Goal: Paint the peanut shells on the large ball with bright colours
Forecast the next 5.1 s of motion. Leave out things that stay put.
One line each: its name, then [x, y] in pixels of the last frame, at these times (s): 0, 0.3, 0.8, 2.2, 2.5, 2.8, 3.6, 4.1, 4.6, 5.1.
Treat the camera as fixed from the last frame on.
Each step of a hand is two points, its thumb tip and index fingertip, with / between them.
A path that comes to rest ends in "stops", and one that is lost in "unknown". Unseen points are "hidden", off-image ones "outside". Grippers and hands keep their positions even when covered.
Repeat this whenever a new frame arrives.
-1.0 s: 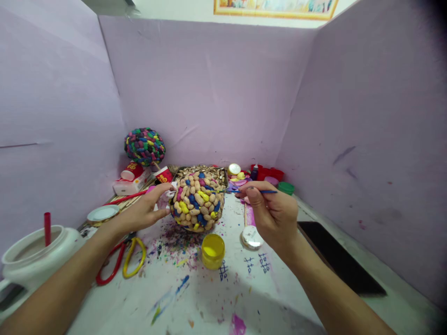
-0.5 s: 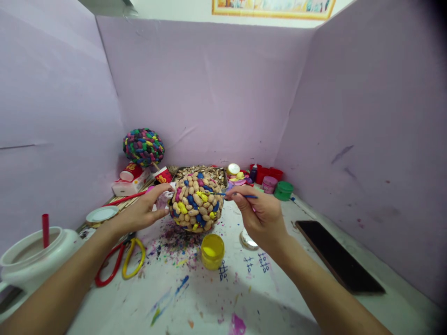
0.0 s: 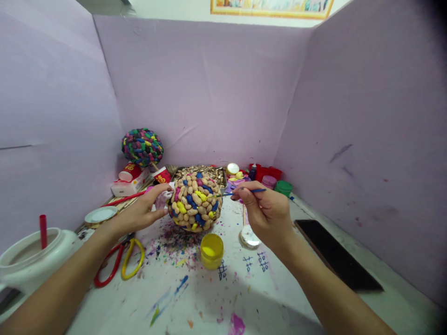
thin blue paintbrush: [242, 193] [239, 194] [241, 192] [232, 178] [228, 182] [241, 185] [211, 237] [239, 187] [236, 191] [235, 191]
small white tissue wad: [165, 196] [165, 196] [165, 197] [167, 195] [168, 197] [171, 200] [173, 205] stops
left hand: [169, 208]/[171, 186] [169, 207]/[171, 186] [170, 208]/[173, 185] [169, 209]/[174, 187] [167, 211]/[175, 192] [164, 217]/[178, 197] [158, 230]/[184, 208] stops
right hand: [240, 190]/[233, 197] [239, 191]/[231, 197] [240, 189]/[232, 197] [223, 205]/[225, 180] [216, 216]/[221, 185] [237, 189]/[234, 185] [212, 229]/[222, 247] [248, 187]/[238, 190] [236, 191]/[228, 192] [237, 192]/[229, 196]

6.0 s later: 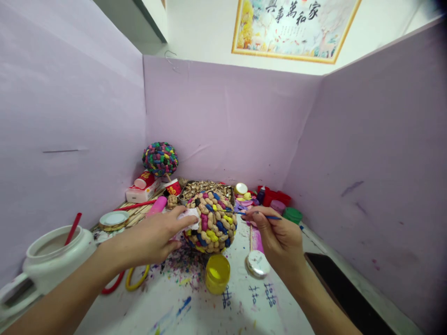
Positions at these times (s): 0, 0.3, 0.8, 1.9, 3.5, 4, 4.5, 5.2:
left hand: [176, 239]/[200, 222] [177, 239]/[200, 222] [176, 239]/[199, 221] [177, 237]/[198, 219] [178, 236]/[197, 222] [181, 236]/[197, 223] [180, 236]/[198, 222] [184, 234]/[194, 216]

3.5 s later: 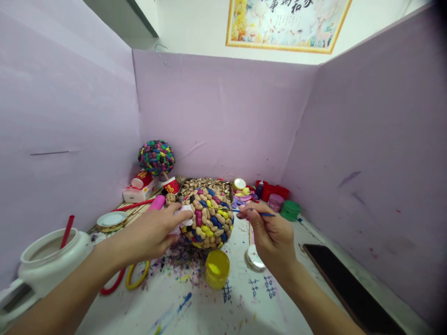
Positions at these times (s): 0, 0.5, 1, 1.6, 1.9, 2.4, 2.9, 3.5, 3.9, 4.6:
large partly painted peanut shell ball: [207, 219] [207, 219] [207, 218] [206, 218] [204, 217] [204, 216] [205, 213] [204, 208] [206, 209] [210, 212]
thin blue paintbrush: [247, 211] [246, 211] [248, 212] [256, 209] [247, 195] [246, 204] [251, 202] [258, 197] [264, 194] [263, 207]
small white tissue wad: [186, 215] [187, 215] [187, 214] [184, 212] [181, 210] [181, 209] [180, 208] [180, 205] [183, 205] [194, 212]
left hand: [175, 234]/[194, 219] [178, 234]/[194, 220] [177, 234]/[194, 219] [181, 232]/[191, 213] [180, 230]/[188, 209] [179, 230]/[188, 207] [182, 223]/[186, 206] [178, 218]/[185, 204] [180, 221]/[189, 200] [183, 228]/[201, 212]
right hand: [249, 211]/[240, 214] [248, 211]/[239, 212] [250, 211]/[241, 214] [254, 210]/[245, 207] [249, 205]/[240, 200] [241, 208]/[235, 212] [238, 208]/[235, 218] [237, 210]/[231, 215] [273, 198]/[255, 195] [262, 204]/[251, 207]

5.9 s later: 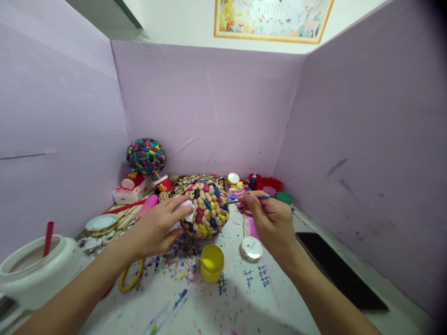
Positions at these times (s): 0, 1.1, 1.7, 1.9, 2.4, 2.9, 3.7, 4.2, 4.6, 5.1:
large partly painted peanut shell ball: [203, 209] [202, 207] [194, 205] [191, 206] [186, 206] [186, 206] [187, 210] stops
thin blue paintbrush: [247, 199] [250, 197] [256, 191] [238, 219] [222, 250] [229, 241] [237, 223] [245, 200] [240, 205] [234, 208]
small white tissue wad: [187, 210] [182, 208] [165, 204] [163, 204] [156, 206] stops
left hand: [176, 227]/[193, 211] [176, 223]/[188, 207] [169, 210]/[168, 196] [168, 212]/[167, 195] [164, 212]/[162, 198] [164, 211]/[162, 194] [163, 213]/[164, 192] stops
right hand: [245, 195]/[239, 205] [250, 193]/[240, 200] [258, 186]/[246, 192] [237, 207]/[239, 230] [221, 245]/[217, 256] [227, 233]/[236, 255] [230, 216]/[233, 235] [247, 196]/[238, 202] [237, 203]/[229, 211] [232, 207]/[224, 213]

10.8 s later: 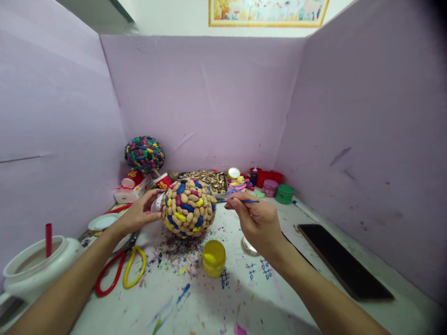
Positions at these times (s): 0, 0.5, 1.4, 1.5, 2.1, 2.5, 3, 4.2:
thin blue paintbrush: [234, 201] [234, 201] [235, 201] [235, 201] [235, 201] [235, 201] [232, 217] [221, 239]
right hand: [232, 201]/[224, 207] [231, 201]/[224, 207] [232, 198]/[225, 207] [233, 198]/[226, 206] [232, 199]/[224, 207] [234, 199]/[226, 205] [228, 208]/[231, 227] [216, 232]/[233, 248]

